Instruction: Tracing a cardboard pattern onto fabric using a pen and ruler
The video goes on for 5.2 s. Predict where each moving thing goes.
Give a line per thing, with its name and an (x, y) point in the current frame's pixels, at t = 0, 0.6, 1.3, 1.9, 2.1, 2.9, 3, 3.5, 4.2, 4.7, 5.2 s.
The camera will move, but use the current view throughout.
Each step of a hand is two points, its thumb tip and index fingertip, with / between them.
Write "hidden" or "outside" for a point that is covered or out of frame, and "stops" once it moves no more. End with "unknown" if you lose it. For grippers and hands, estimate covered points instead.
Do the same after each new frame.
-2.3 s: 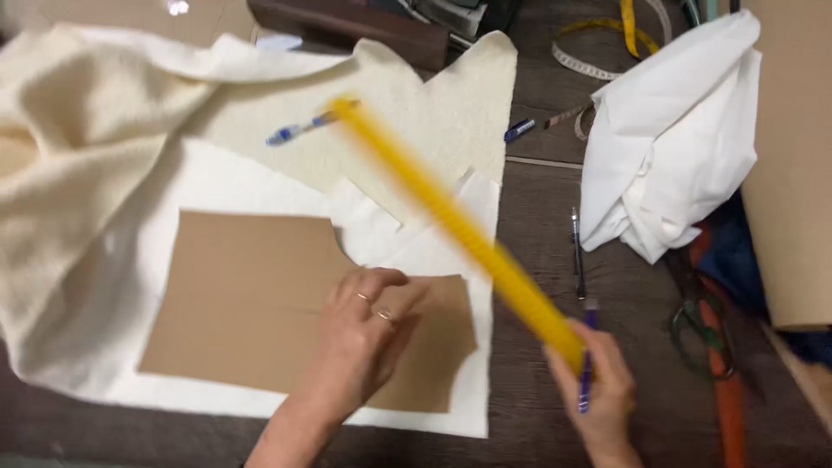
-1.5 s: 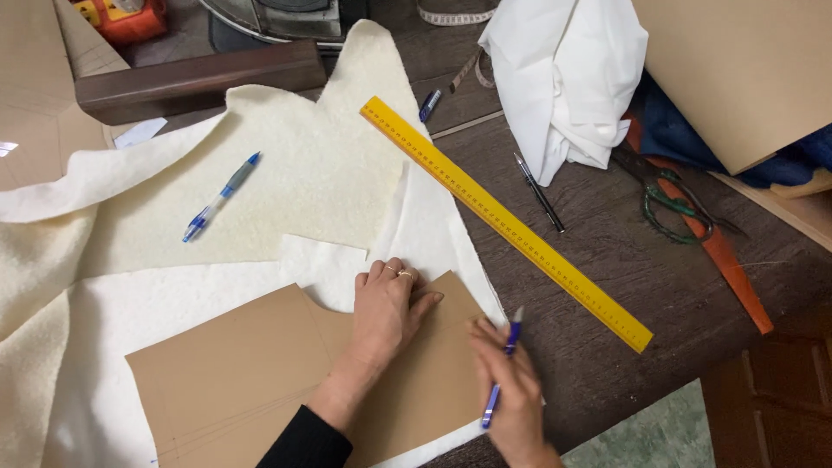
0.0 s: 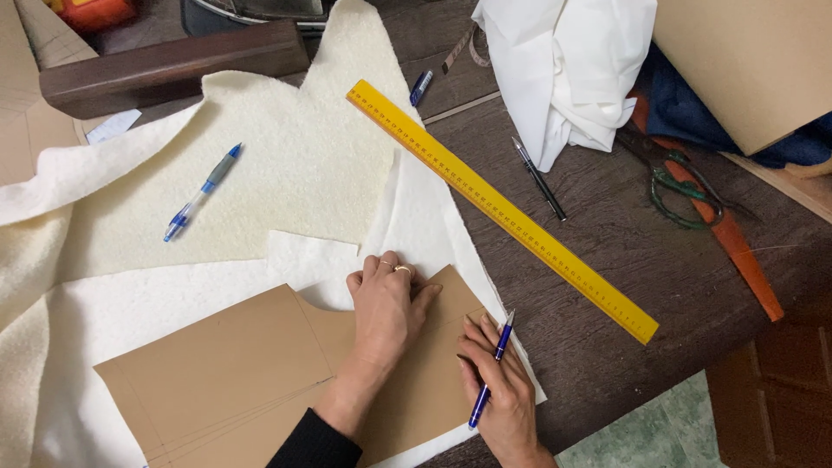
dark blue pen with silver tip: (491, 369) (484, 372) (480, 376) (483, 373) (484, 370) (475, 373) (476, 372) (473, 371) (468, 375) (461, 375) (469, 379)
left hand: (436, 289)/(414, 290) (435, 289)/(416, 291) (434, 289)/(418, 294) (433, 290)/(415, 294) (434, 290)/(415, 293) outside outside outside outside outside/(163, 436) (332, 409)/(336, 364)
right hand: (462, 361)/(459, 343) (465, 362)/(457, 339) (456, 367)/(448, 346) (455, 362)/(450, 343) (455, 361)/(452, 343) (444, 364)/(446, 351) (443, 364)/(445, 351) (443, 361)/(442, 355) (438, 366)/(437, 354) (432, 367)/(431, 355) (437, 371)/(438, 359)

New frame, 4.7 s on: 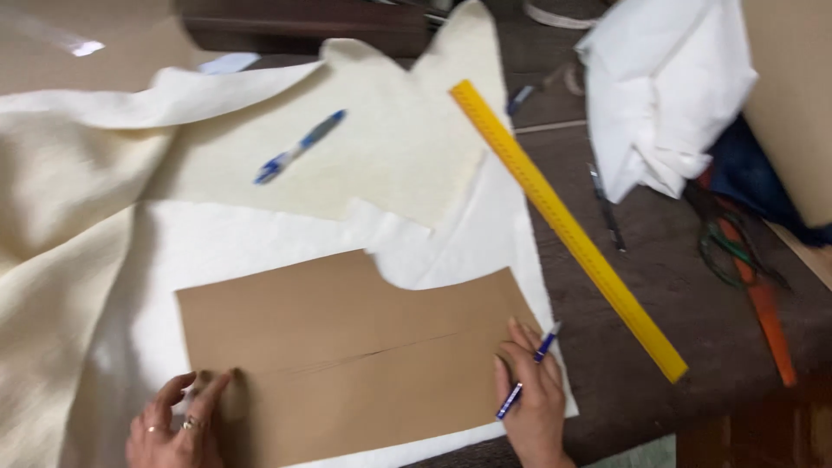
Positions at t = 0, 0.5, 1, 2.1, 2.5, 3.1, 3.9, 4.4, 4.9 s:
dark blue pen with silver tip: (528, 372) (536, 377) (557, 377) (588, 354) (587, 354) (594, 355) (554, 369) (544, 363) (532, 363)
left hand: (189, 416)/(217, 372) (368, 384)/(379, 341) (469, 361)/(517, 319) (494, 360)/(521, 330) (496, 361)/(521, 330) (494, 361)/(522, 331) (494, 361)/(516, 332) (491, 358)/(510, 330) (475, 357)/(503, 320)
right hand: (499, 359)/(499, 348) (506, 363)/(507, 352) (520, 365)/(522, 352) (549, 339)/(562, 337) (548, 340)/(561, 338) (557, 337)/(564, 336) (547, 364)/(532, 331) (507, 360)/(523, 325) (495, 369)/(512, 333)

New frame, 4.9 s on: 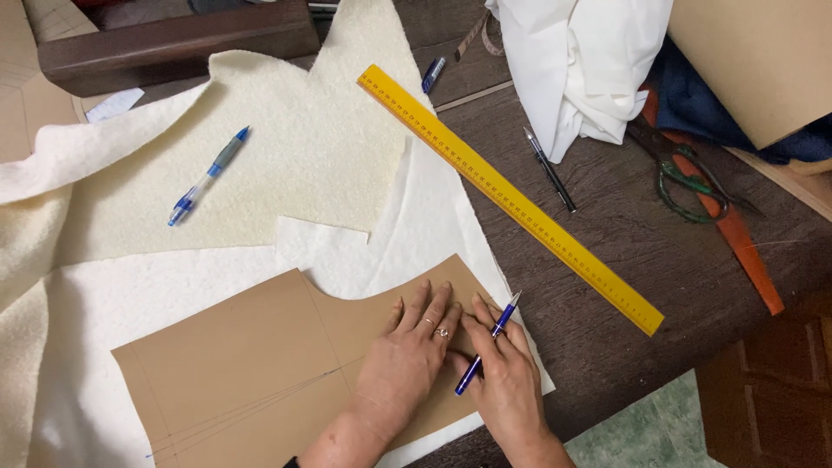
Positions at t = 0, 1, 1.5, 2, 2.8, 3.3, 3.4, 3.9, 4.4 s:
left hand: (436, 347)/(457, 304) (336, 393)/(350, 342) (353, 360)/(292, 281) (350, 360)/(292, 281) (345, 355)/(298, 283) (199, 453)/(130, 405) outside/(110, 456) (164, 460)/outside (156, 462)/outside
right hand: (455, 357)/(462, 318) (441, 357)/(456, 318) (444, 357)/(458, 318) (442, 356)/(458, 318) (439, 358)/(458, 319) stops

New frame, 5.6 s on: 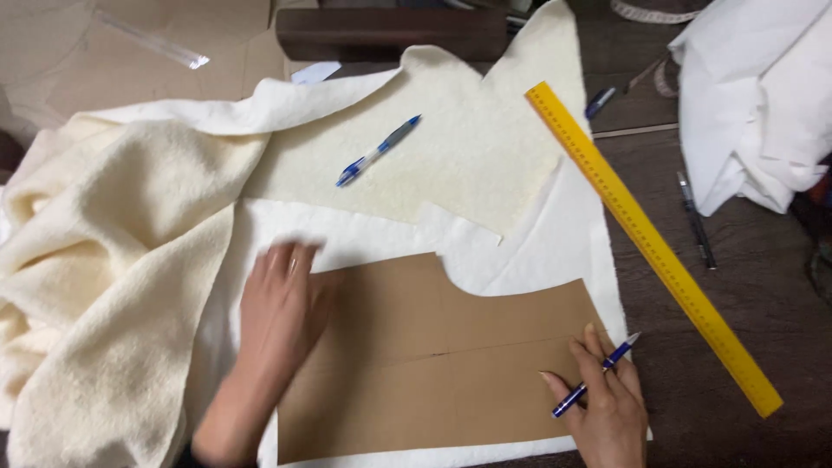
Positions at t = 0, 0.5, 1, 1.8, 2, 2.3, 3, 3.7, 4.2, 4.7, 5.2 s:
dark blue pen with silver tip: (595, 374) (600, 379) (605, 375) (603, 378) (602, 377) (602, 375) (601, 375) (604, 377) (605, 377) (606, 384) (609, 385)
long dark wooden block: (390, 34) (384, 37) (401, 142) (452, 356) stops
left hand: (327, 280)/(320, 246) (367, 68)/(366, 6) (383, 170)/(372, 122) (430, 378)/(424, 338) (357, 393)/(320, 357) (359, 403)/(315, 369) (334, 413)/(316, 368) (291, 388)/(285, 404) (289, 389)/(286, 407) (382, 409)/(390, 375) (479, 406)/(496, 372)
right hand: (546, 376)/(574, 343) (546, 378)/(578, 342) (552, 374)/(583, 340) (551, 379)/(585, 339) (551, 382)/(592, 334) (552, 380)/(586, 336) (552, 381)/(589, 331) (553, 381)/(589, 337) (554, 382)/(592, 332) (555, 386)/(593, 342) (557, 385)/(592, 346)

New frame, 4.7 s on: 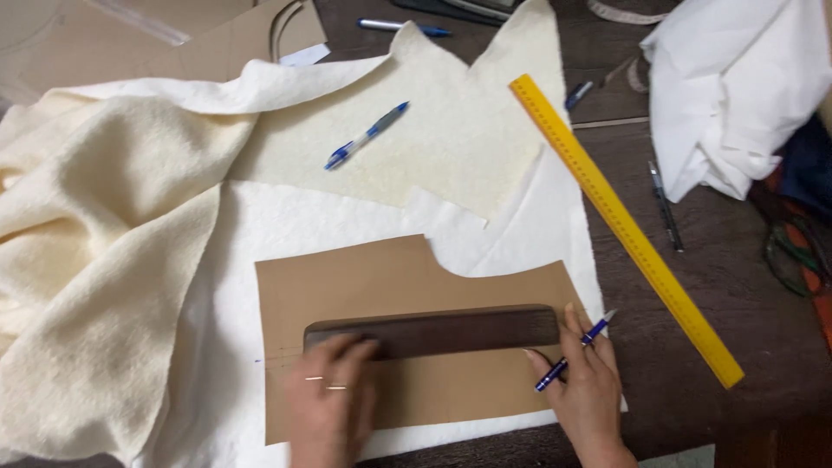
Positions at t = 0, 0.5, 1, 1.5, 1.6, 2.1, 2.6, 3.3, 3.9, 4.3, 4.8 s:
yellow ruler: (623, 227) (623, 227) (619, 237) (645, 252) (645, 252) (645, 252) (629, 240) (733, 218) (608, 427) (505, 401) (488, 379)
dark blue pen with silver tip: (576, 351) (579, 352) (718, 335) (734, 338) (682, 350) (499, 320) (689, 264) (733, 351) (714, 392) (607, 377) (621, 355)
left hand: (363, 376)/(370, 342) (457, 371)/(473, 338) (450, 376)/(474, 340) (447, 393)/(430, 382) (436, 398)/(394, 377) (450, 398)/(378, 370) (447, 396)/(375, 368) outside/(591, 411) (450, 448)/(396, 463) (363, 433)/(322, 409) (356, 423)/(309, 396)
right hand: (529, 355)/(564, 312) (531, 354)/(563, 316) (673, 337)/(691, 307) (671, 341)/(689, 313) (621, 363)/(634, 320) (477, 362)/(464, 315) (633, 279)/(650, 251) (693, 340)/(699, 337) (664, 421)/(661, 374) (567, 405)/(563, 369) (577, 383)/(577, 348)

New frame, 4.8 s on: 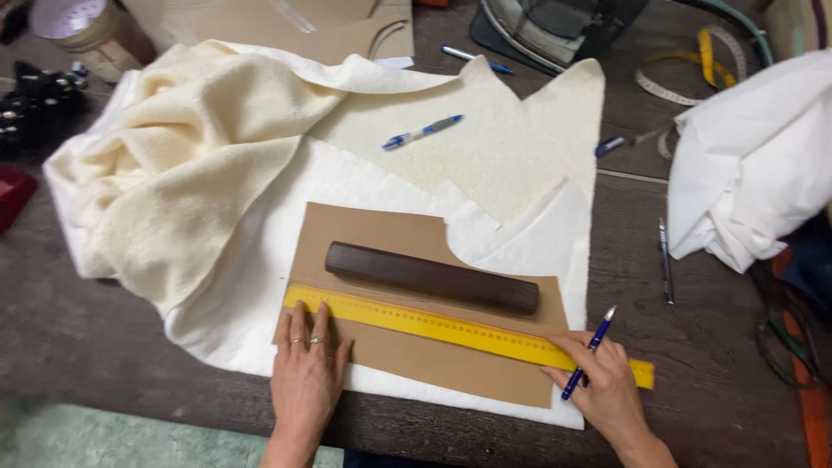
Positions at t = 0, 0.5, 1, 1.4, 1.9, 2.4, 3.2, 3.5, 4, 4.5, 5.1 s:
dark blue pen with silver tip: (589, 352) (642, 376) (630, 368) (627, 367) (627, 364) (627, 364) (628, 366) (628, 365) (632, 366) (643, 365) (642, 368)
left hand: (349, 342)/(320, 305) (352, 344)/(324, 303) (352, 342)/(325, 303) (352, 343)/(324, 304) (352, 343)/(324, 306) (352, 343)/(323, 306) (351, 343)/(322, 307) (352, 343)/(323, 306) (352, 344)/(326, 307) (353, 343)/(337, 308) (350, 346)/(336, 311)
right hand: (545, 370)/(552, 337) (592, 381)/(605, 352) (593, 381)/(595, 349) (595, 382)/(593, 349) (596, 382)/(592, 348) (594, 383)/(591, 348) (595, 383)/(590, 349) (597, 384)/(591, 350) (599, 384)/(595, 351) (609, 384)/(606, 350) (611, 385)/(605, 353)

